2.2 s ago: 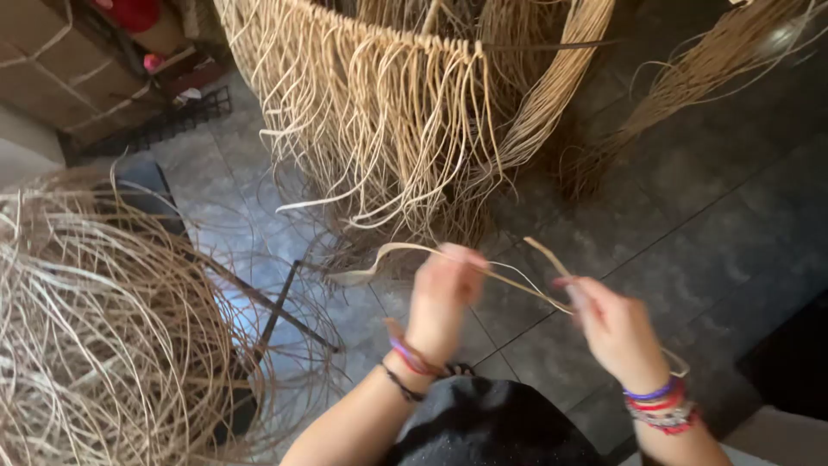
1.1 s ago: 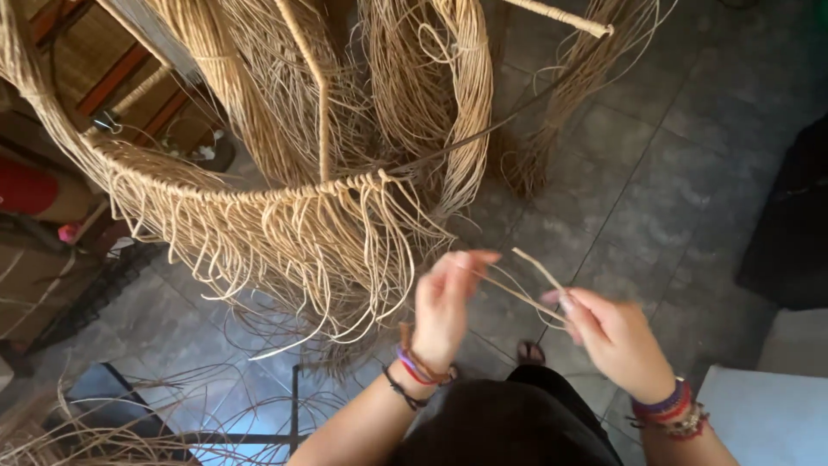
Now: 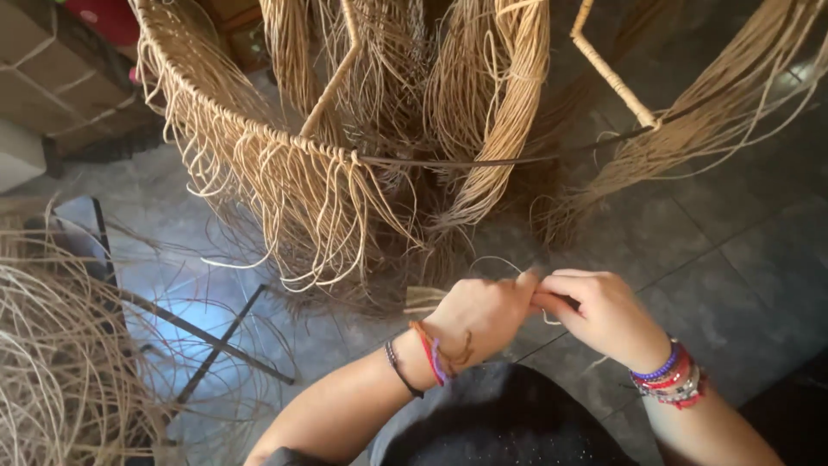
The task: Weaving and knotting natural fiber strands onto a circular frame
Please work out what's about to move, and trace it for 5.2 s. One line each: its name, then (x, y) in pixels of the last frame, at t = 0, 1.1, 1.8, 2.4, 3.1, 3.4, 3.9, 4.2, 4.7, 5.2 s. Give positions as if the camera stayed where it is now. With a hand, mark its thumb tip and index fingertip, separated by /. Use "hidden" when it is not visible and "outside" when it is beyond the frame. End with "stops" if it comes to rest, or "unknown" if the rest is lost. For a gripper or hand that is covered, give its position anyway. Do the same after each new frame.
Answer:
tan fiber strand: (538, 299) (495, 281) (470, 298) (483, 293) (476, 285) (444, 278) (445, 256) (468, 236) (461, 195) (490, 178)
left hand: (537, 309)/(523, 300) (408, 328)/(401, 309) (481, 340)/(455, 271) (489, 323)/(474, 270) (471, 300)/(452, 297) (422, 287)/(407, 305) (415, 258)/(403, 280) (439, 236)/(428, 261) (431, 254)/(445, 240) (483, 194)/(467, 198)
right hand: (536, 300)/(532, 301) (550, 276)/(542, 280) (486, 297)/(493, 295) (484, 303)/(497, 301) (482, 293)/(480, 281) (479, 277)/(459, 260) (474, 264)/(477, 260) (499, 247)/(508, 257) (512, 190)/(493, 170) (510, 195)/(510, 154)

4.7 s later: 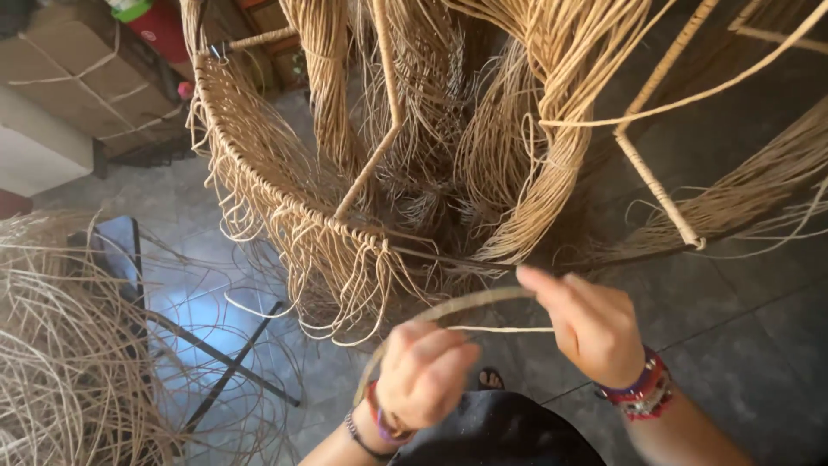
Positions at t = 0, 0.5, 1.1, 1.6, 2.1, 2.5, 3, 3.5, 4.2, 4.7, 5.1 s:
tan fiber strand: (492, 298) (521, 267) (543, 276) (534, 275) (526, 290) (536, 292) (530, 286) (523, 290) (516, 283) (513, 290) (514, 291)
left hand: (457, 361)/(472, 347) (512, 278)/(495, 279) (551, 310)/(548, 316) (548, 356)/(544, 344) (511, 336)/(506, 334) (544, 380)/(542, 389) (552, 323)/(553, 348) (539, 348)/(536, 345) (537, 327)/(543, 325) (522, 369)/(513, 368) (503, 352)/(492, 356)
right hand: (545, 295)/(526, 273) (542, 292)/(545, 254) (551, 318)/(562, 324) (558, 314)/(548, 328) (550, 316)/(541, 300) (557, 305)/(545, 296) (556, 310)/(540, 296) (549, 307)/(534, 293) (542, 308)/(525, 290) (542, 299)/(525, 286) (538, 301)/(524, 285)

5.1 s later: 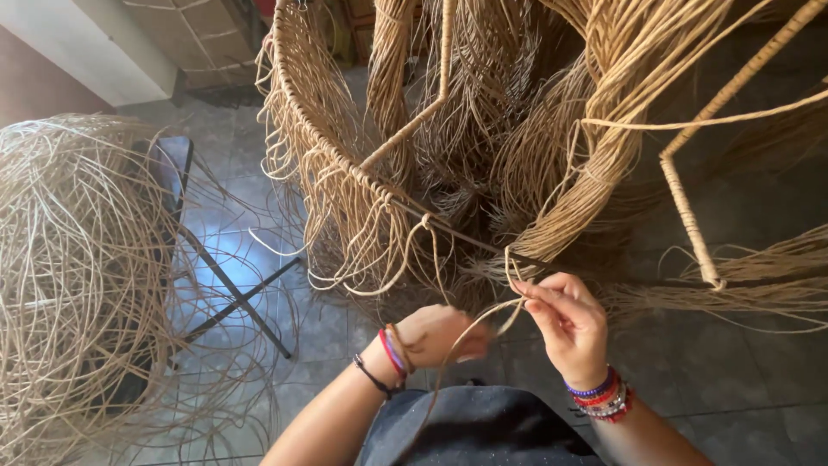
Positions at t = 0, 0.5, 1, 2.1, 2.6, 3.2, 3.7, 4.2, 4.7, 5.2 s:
tan fiber strand: (512, 291) (498, 289) (478, 283) (460, 269) (452, 267) (371, 215) (377, 221) (377, 221) hidden hidden
left hand: (486, 348)/(474, 349) (473, 323)/(483, 279) (448, 222)/(479, 249) (408, 295)/(416, 335) (400, 267)/(402, 309) (367, 254)/(377, 258) (360, 297)/(398, 303) (288, 307)/(315, 292) (87, 375)/(105, 361) outside
right hand: (531, 304)/(522, 285) (497, 314)/(488, 307) (496, 308)/(508, 304) (461, 326)/(447, 291) (488, 267)/(496, 260) (496, 265)/(505, 261) (423, 260)/(400, 216) (335, 312)/(311, 274) (162, 383)/(123, 355) outside

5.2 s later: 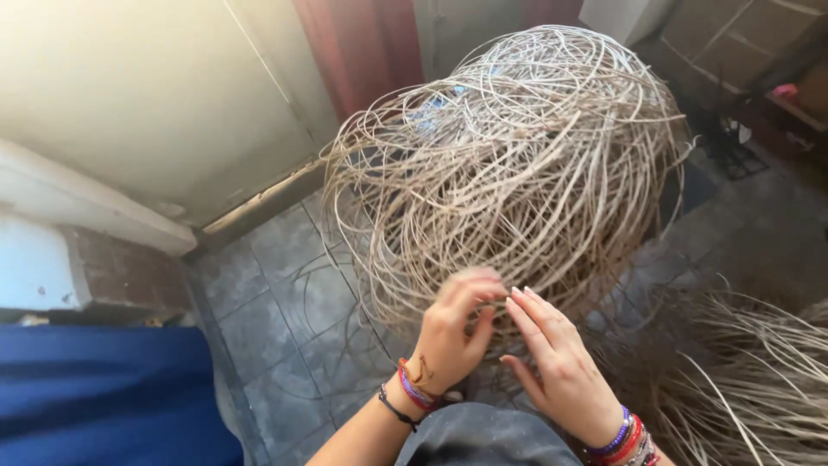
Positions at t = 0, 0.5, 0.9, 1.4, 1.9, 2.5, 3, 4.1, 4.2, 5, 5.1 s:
tan fiber strand: hidden (547, 193) (578, 262) (592, 274) (587, 272) (653, 304) (663, 425) outside outside outside outside
left hand: (485, 305)/(497, 291) (486, 271)/(500, 259) (562, 346)/(606, 315) (593, 311)/(606, 333) (592, 312)/(583, 334) (575, 401)/(579, 418) (614, 366)/(674, 344) outside outside outside outside
right hand: (505, 357)/(509, 304) (547, 246)/(525, 223) (589, 300)/(556, 317) (640, 361)/(616, 332) (639, 414)/(622, 409) (658, 364)/(638, 326) outside outside outside outside outside

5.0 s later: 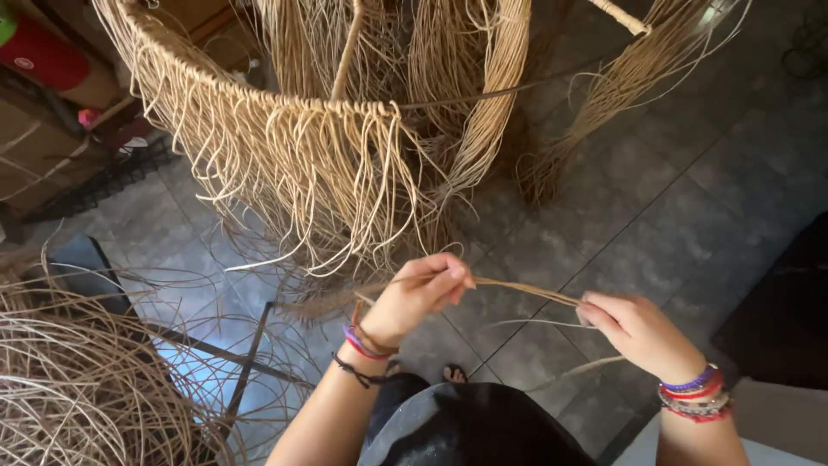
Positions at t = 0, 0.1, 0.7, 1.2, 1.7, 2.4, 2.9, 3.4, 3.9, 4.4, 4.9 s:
tan fiber strand: (517, 287) (524, 294) (519, 268) (538, 228) (571, 190) (578, 197) (574, 212) (548, 204) (532, 198) (506, 209) (467, 234)
left hand: (469, 273)/(478, 286) (492, 281)/(500, 292) (492, 247)/(500, 261) (499, 217)/(498, 217) (540, 182)/(537, 176) (547, 173)/(558, 178) (576, 220)/(566, 167) (487, 251)/(473, 206) (454, 251)/(443, 258) (442, 275)/(432, 268) (434, 282)/(425, 277)
right hand: (578, 311)/(572, 305) (563, 309)/(556, 302) (549, 281)/(541, 288) (578, 244)/(570, 264) (605, 202)/(593, 217) (611, 209)/(600, 226) (578, 206)/(577, 211) (594, 194)/(589, 202) (588, 172)/(586, 187) (553, 179)/(559, 195) (506, 207)/(513, 222)

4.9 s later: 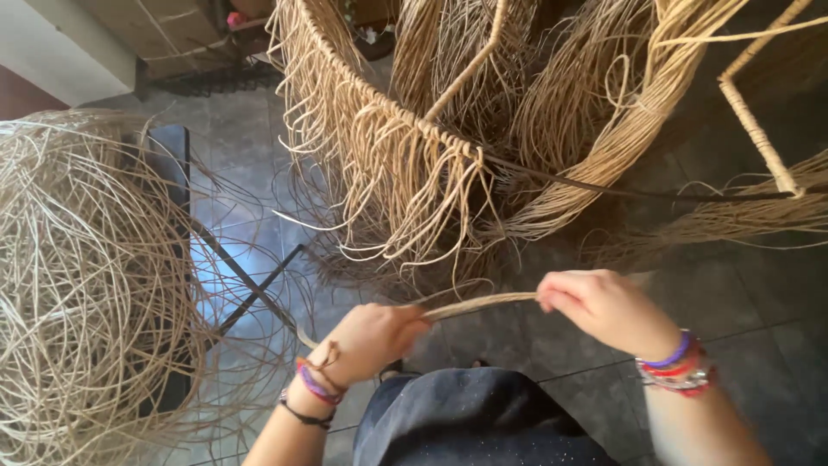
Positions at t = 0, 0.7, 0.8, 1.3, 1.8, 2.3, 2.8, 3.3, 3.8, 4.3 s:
tan fiber strand: (492, 300) (488, 290) (488, 288) (524, 264) (575, 168) (607, 216) (629, 219) (616, 209) (604, 229) (607, 228)
left hand: (437, 330)/(433, 318) (485, 300)/(469, 295) (466, 291)/(461, 293) (482, 265)/(489, 269) (559, 244)/(564, 191) (585, 282)/(575, 287) (631, 199)/(618, 184) (613, 253)/(616, 236) (580, 290)/(586, 257) (612, 271)/(616, 286)
right hand: (543, 295)/(543, 312) (498, 296)/(506, 305) (518, 293)/(521, 304) (571, 272)/(565, 275) (615, 178)/(609, 174) (619, 264)/(597, 242) (623, 240)/(638, 224) (620, 249)/(609, 255) (608, 253)/(607, 249) (610, 250)/(603, 244)

